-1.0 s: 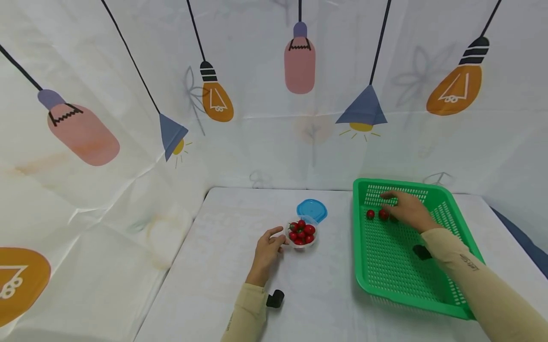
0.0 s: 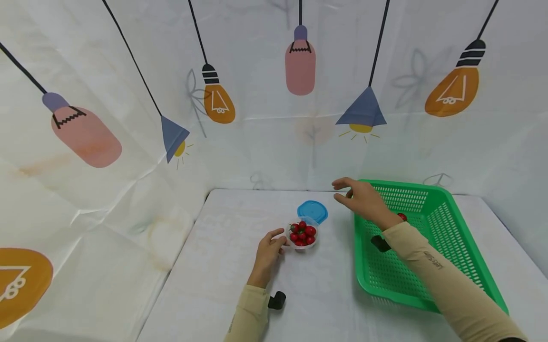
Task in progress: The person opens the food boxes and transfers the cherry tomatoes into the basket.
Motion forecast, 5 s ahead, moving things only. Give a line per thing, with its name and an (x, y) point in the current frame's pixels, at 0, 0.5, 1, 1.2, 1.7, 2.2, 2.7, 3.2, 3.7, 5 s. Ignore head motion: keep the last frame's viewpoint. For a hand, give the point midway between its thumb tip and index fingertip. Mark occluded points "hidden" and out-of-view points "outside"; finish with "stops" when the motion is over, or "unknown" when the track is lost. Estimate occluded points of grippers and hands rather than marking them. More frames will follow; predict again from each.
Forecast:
oval red cherry tomato: (302, 225) (302, 225) (302, 225) (302, 225) (302, 225) (303, 230) (304, 231) (302, 227) (312, 201) (396, 197)
right hand: (337, 192) (313, 211) (307, 224) (307, 230) (307, 238) (303, 242) (303, 241) (302, 232) (312, 206) (399, 200)

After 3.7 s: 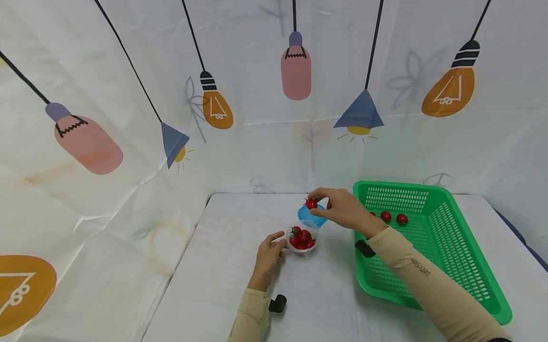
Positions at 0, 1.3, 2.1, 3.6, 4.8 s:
oval red cherry tomato: (311, 203) (395, 198) (410, 216) (412, 225) (412, 225)
right hand: (311, 208) (398, 201) (413, 219) (348, 202) (297, 234)

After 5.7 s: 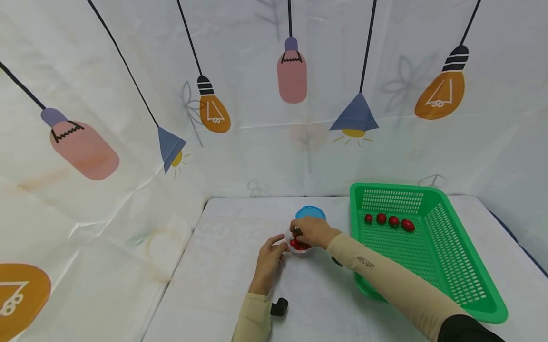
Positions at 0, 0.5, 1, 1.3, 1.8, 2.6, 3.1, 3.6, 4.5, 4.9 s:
red cherry tomato with stem: (296, 233) (295, 232) (294, 232) (295, 228) (301, 210) (367, 196) (404, 207) (413, 216) hidden hidden
right hand: (294, 239) (294, 238) (294, 236) (296, 231) (303, 213) (371, 198) (410, 209) (419, 219) (409, 217) (384, 206)

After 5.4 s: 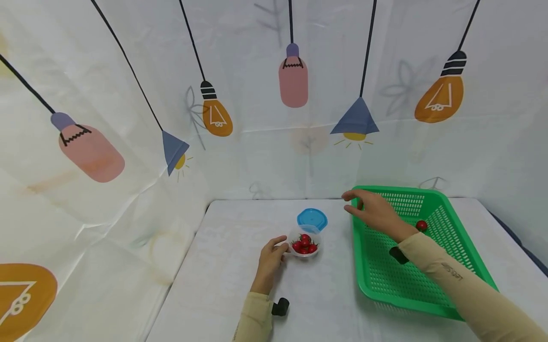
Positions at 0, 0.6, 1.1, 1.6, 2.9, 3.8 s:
small red cherry tomato: (305, 249) (305, 249) (305, 249) hidden (300, 243) (305, 227)
right hand: (347, 205) (304, 215) (295, 241) (296, 252) (295, 249) (303, 232)

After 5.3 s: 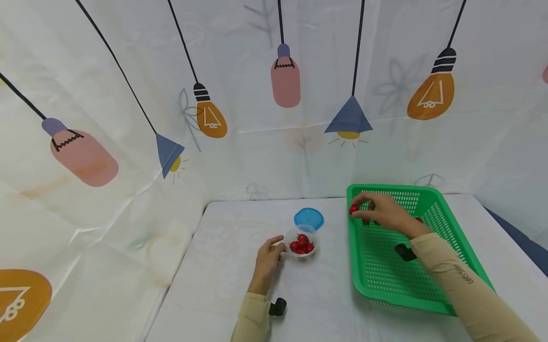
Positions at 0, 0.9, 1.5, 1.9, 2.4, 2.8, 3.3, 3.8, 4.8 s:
small red cherry tomato: (354, 209) (362, 226) stops
right hand: (355, 213) (364, 230) (362, 232) (359, 214) (338, 204) (317, 204) (302, 212) (296, 225) (300, 250)

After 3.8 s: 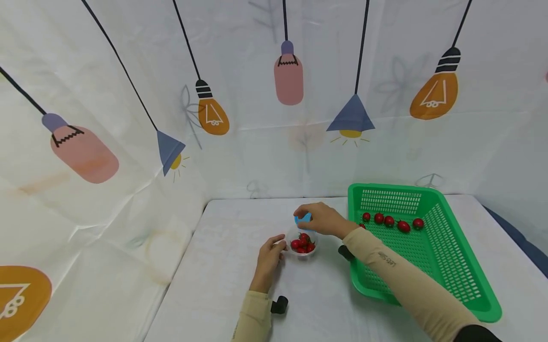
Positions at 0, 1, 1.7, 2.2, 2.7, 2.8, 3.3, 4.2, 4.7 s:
small red cherry tomato: (304, 237) (301, 242) (298, 240) (297, 228) (304, 216) (307, 214) (323, 205) (366, 202) (371, 219)
right hand: (297, 224) (301, 248) (297, 245) (296, 236) (303, 222) (307, 221) (324, 209) (366, 207) (371, 222)

